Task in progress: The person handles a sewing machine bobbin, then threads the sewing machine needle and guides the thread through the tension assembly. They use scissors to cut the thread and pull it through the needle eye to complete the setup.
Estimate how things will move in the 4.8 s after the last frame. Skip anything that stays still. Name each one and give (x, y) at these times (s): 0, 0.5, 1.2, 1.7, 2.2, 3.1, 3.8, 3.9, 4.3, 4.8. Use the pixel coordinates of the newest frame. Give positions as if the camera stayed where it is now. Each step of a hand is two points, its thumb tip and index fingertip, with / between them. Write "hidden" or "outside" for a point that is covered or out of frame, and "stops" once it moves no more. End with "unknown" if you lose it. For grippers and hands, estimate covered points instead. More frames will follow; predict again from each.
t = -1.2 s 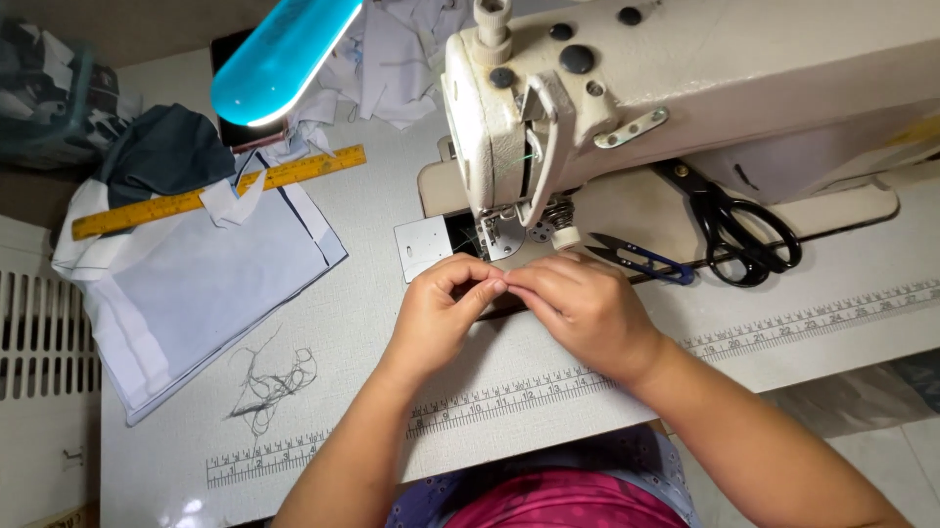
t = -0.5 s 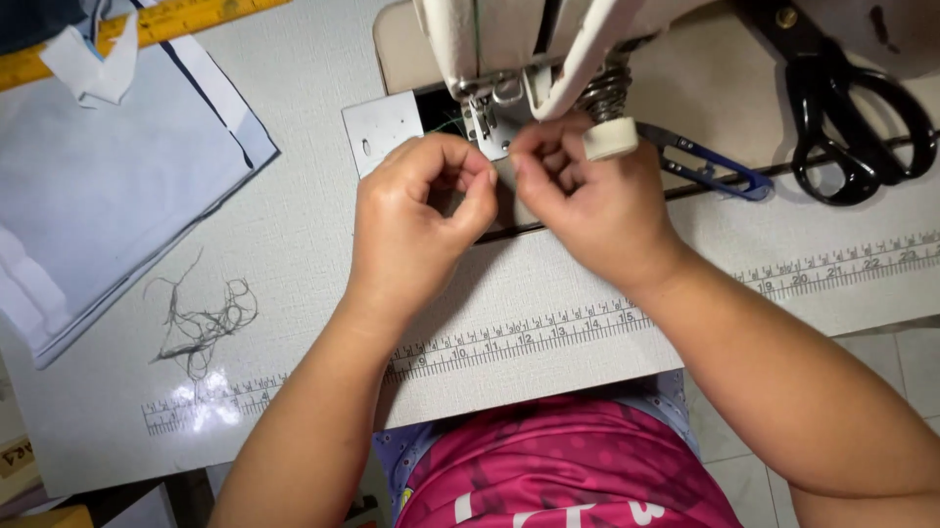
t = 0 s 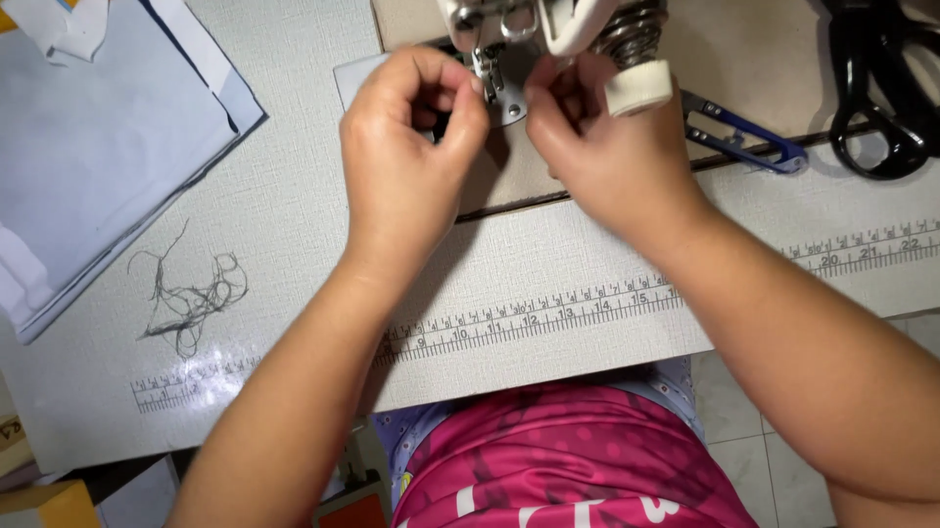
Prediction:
thin green sewing thread: (482, 81) (479, 78) (473, 65) (429, 58) (466, 55) (443, 51) stops
left hand: (467, 91)/(469, 95) (469, 90)/(471, 100) (477, 77)/(478, 93) (480, 66)/(482, 79) (482, 62)/(477, 71) (462, 65)/(469, 78) (470, 75)/(474, 80) (472, 74)/(476, 80) (469, 75)/(475, 77) (471, 72)/(477, 87)
right hand: (533, 92)/(536, 103) (524, 53)/(536, 70) (523, 56)/(530, 61) (518, 47)/(532, 65) (515, 44)/(527, 52) (518, 51)/(524, 47) (523, 48)/(528, 50) (522, 48)/(528, 43) (521, 48)/(529, 47) (520, 51)/(531, 53)

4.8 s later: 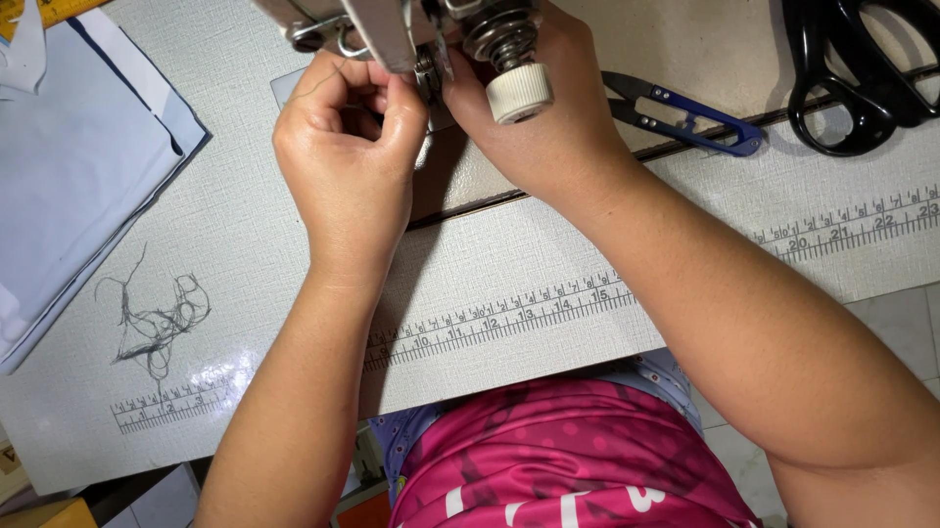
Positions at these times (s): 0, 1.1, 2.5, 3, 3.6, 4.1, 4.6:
thin green sewing thread: (360, 62) (344, 64) (542, 306) (591, 346) (495, 178) (453, 110) (413, 72)
left hand: (397, 80)/(403, 95) (399, 73)/(404, 93) (494, 283)/(536, 208) (547, 383)/(558, 370) (471, 209)/(469, 196) (437, 118)/(433, 109) (365, 95)/(376, 90)
right hand: (446, 53)/(456, 55) (449, 50)/(462, 56) (566, 296)/(566, 316) (598, 329)/(602, 349) (502, 178)/(504, 175) (471, 92)/(481, 106) (479, 88)/(469, 62)

